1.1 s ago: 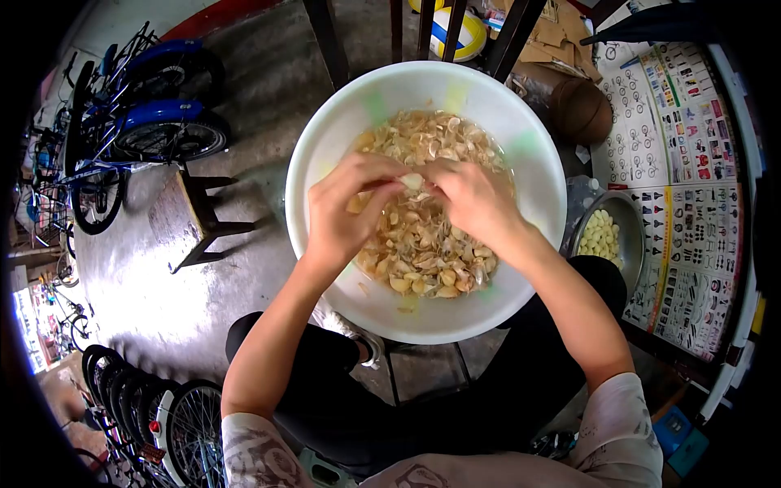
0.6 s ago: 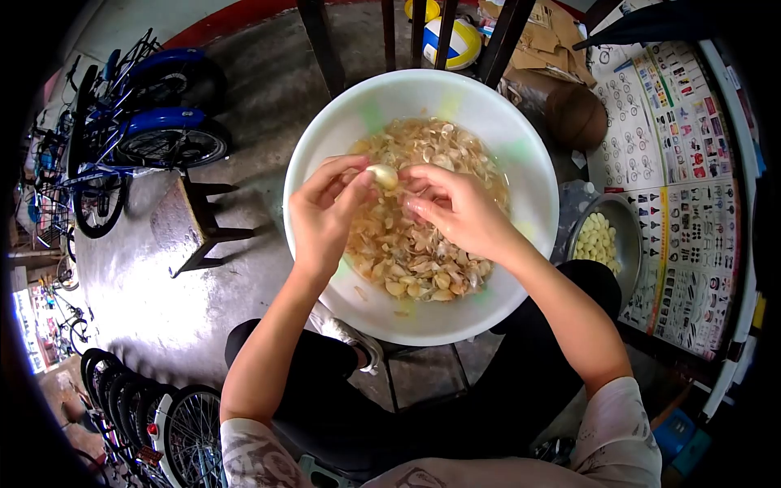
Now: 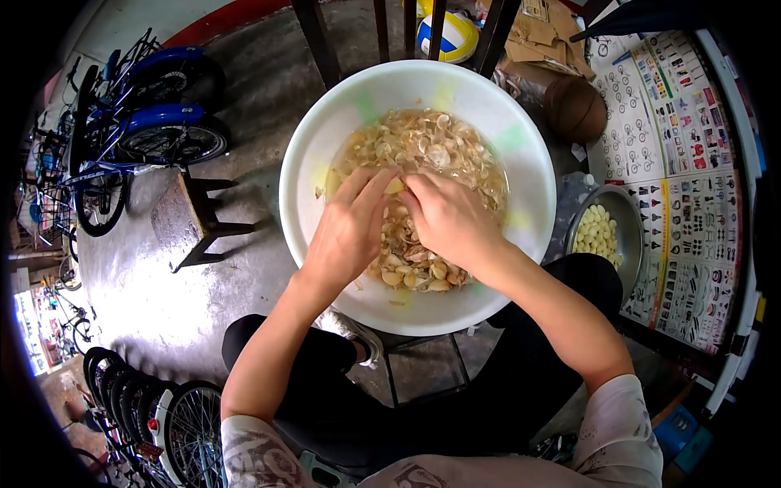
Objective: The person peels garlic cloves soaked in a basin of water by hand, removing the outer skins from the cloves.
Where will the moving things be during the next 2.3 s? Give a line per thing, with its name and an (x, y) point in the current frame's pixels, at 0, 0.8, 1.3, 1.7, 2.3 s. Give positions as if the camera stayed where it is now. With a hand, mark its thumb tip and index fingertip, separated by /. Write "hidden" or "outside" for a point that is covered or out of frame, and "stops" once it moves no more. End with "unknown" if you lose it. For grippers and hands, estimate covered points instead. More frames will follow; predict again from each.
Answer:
pale garlic clove: (394, 185) hidden hidden (387, 194) (373, 185)
left hand: (383, 203)/(393, 172) (378, 220)/(398, 183) (377, 218)/(400, 192) (380, 199)/(397, 181) (381, 195)/(380, 176)
right hand: (409, 197)/(409, 185) (405, 216)/(420, 219) (403, 219)/(415, 226) (400, 206)/(393, 219) (394, 201)/(386, 187)

